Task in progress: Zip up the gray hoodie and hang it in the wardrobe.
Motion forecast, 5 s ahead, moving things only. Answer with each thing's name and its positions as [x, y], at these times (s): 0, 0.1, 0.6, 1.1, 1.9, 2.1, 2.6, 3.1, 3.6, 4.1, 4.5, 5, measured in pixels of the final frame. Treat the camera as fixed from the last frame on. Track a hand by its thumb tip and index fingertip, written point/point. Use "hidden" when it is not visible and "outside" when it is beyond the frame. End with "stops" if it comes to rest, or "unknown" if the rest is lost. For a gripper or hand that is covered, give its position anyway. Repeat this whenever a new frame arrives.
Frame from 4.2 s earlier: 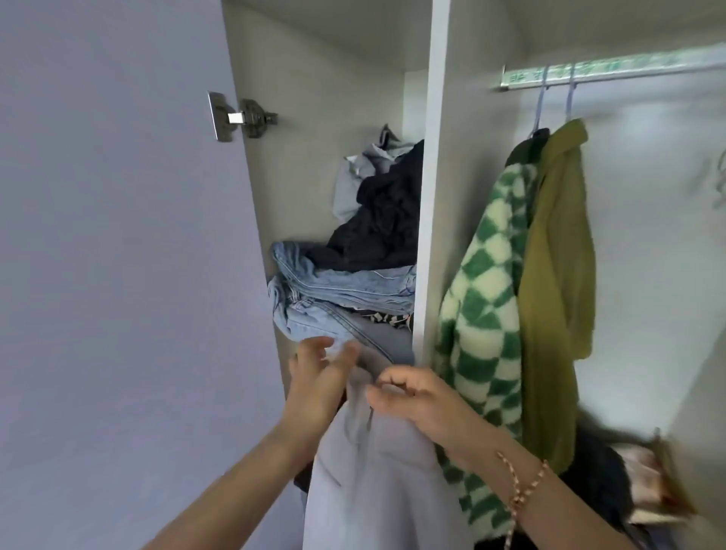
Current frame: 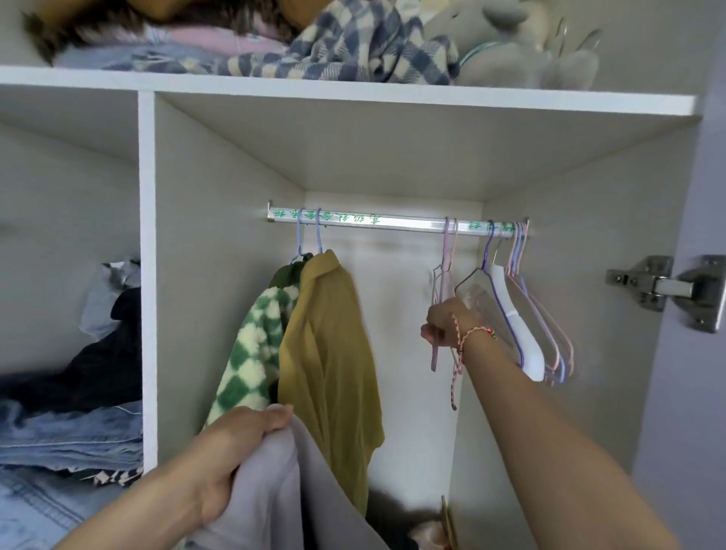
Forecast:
light gray zip-up hoodie: [284, 499] [281, 490] [282, 482] outside outside outside hidden hidden outside outside outside outside
pink clothes hanger: [439, 301] [442, 293] [404, 298] [382, 457] outside outside outside outside outside outside outside outside
left hand: [297, 411]/[303, 440] [294, 408]/[301, 438] [291, 402]/[295, 427] [257, 416]/[256, 431] outside outside outside outside outside outside outside outside
right hand: [431, 316]/[427, 311] [435, 307]/[435, 306] [413, 298]/[407, 302] [348, 352]/[343, 361] outside outside outside outside outside outside outside outside

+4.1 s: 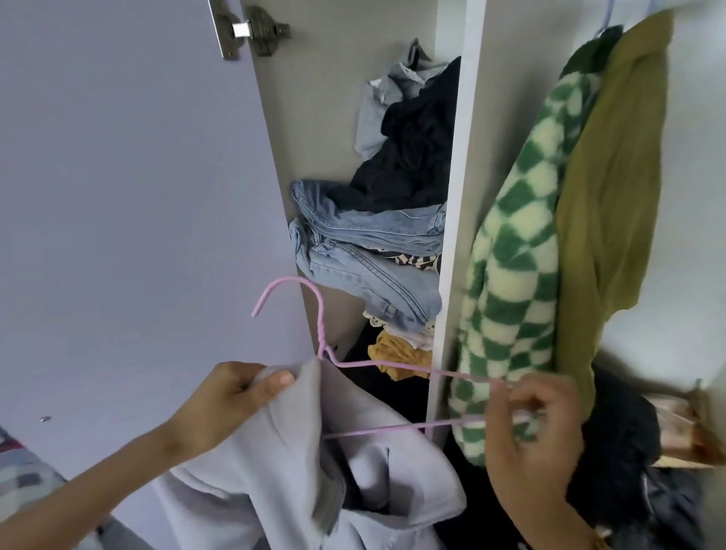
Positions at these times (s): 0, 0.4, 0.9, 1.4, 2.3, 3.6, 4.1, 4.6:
light gray zip-up hoodie: [306, 482] [299, 447] [354, 448] [350, 435] [524, 487] outside outside outside
pink clothes hanger: [346, 391] [362, 405] [315, 437] [345, 360] [508, 350] outside outside outside
left hand: [289, 380]/[244, 397] [275, 388]/[247, 404] [252, 420]/[248, 452] [304, 366]/[281, 377] [391, 381]/[396, 314] outside unknown
right hand: [476, 385]/[491, 390] [418, 456]/[424, 436] [440, 400]/[430, 395] [419, 383]/[415, 329] [523, 343]/[519, 339] outside outside outside

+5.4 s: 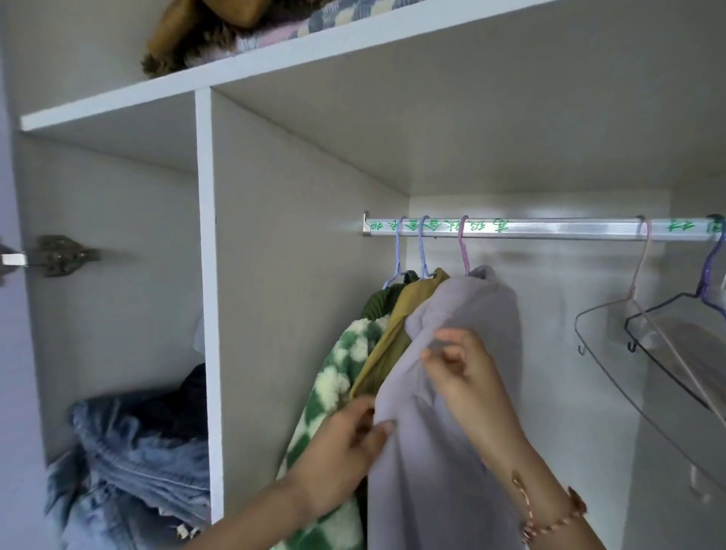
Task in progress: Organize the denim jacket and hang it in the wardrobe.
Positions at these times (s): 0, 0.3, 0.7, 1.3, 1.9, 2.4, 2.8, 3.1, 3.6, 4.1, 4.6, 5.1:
light gray zip-up hoodie: [448, 431] [422, 458] hidden hidden hidden hidden hidden hidden hidden hidden hidden hidden
left hand: [391, 426]/[396, 424] outside unknown
right hand: [418, 348]/[423, 341] [183, 489]/[166, 500] unknown

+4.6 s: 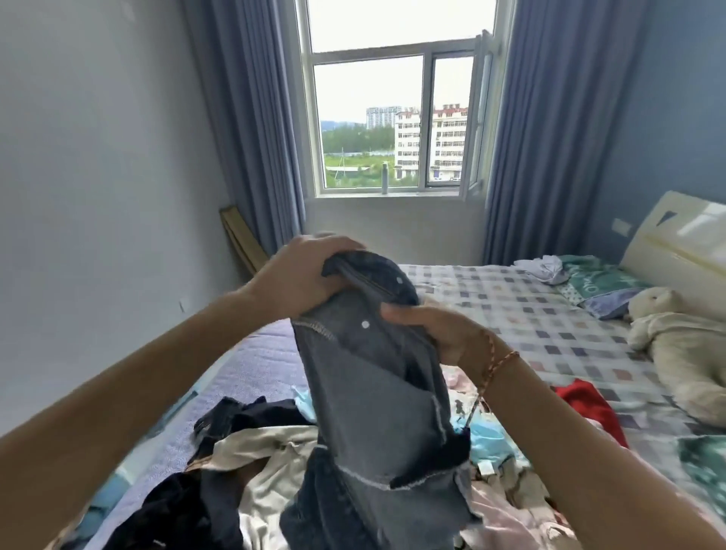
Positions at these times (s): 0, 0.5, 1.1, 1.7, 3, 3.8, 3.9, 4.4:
blue denim jacket: [380, 425] [449, 341] [491, 394] [484, 423] [412, 458] [403, 460] [397, 467] [411, 433]
left hand: [345, 263]/[352, 243] [471, 481]/[412, 422] [311, 328]/[315, 325] [350, 312]/[344, 313] [393, 518]/[376, 505] [342, 486]/[355, 481] [326, 489]/[335, 491] [410, 489]/[415, 463]
right hand: [384, 311]/[364, 302] [453, 106]/[474, 112] [628, 245]/[657, 245] [604, 337]/[632, 346] [510, 536]/outside outside/[463, 546] outside [513, 473]/[512, 464]

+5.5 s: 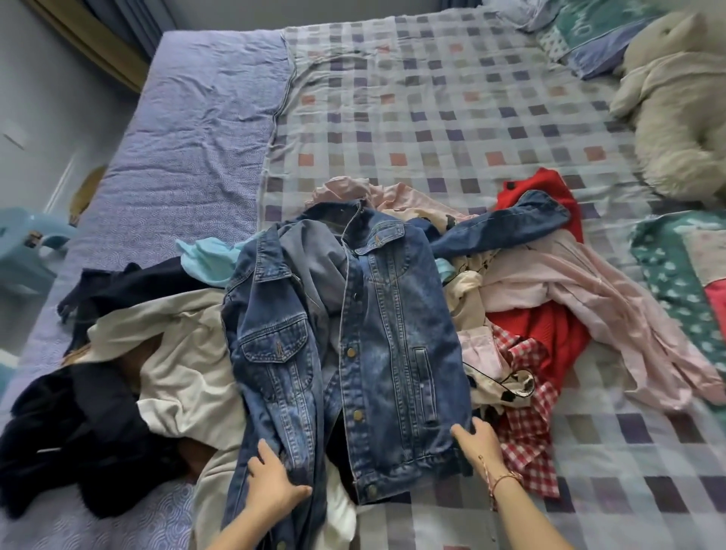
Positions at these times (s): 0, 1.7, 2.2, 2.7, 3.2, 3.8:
blue denim jacket: [346, 352] [354, 368] [359, 395] [353, 401] [357, 405] [346, 434]
left hand: [312, 480]/[259, 440] [342, 446]/[339, 424] unknown
right hand: [453, 430]/[458, 432] [441, 530]/[426, 532] [504, 460]/[468, 419] outside [467, 536]/outside [215, 489]/[232, 478]

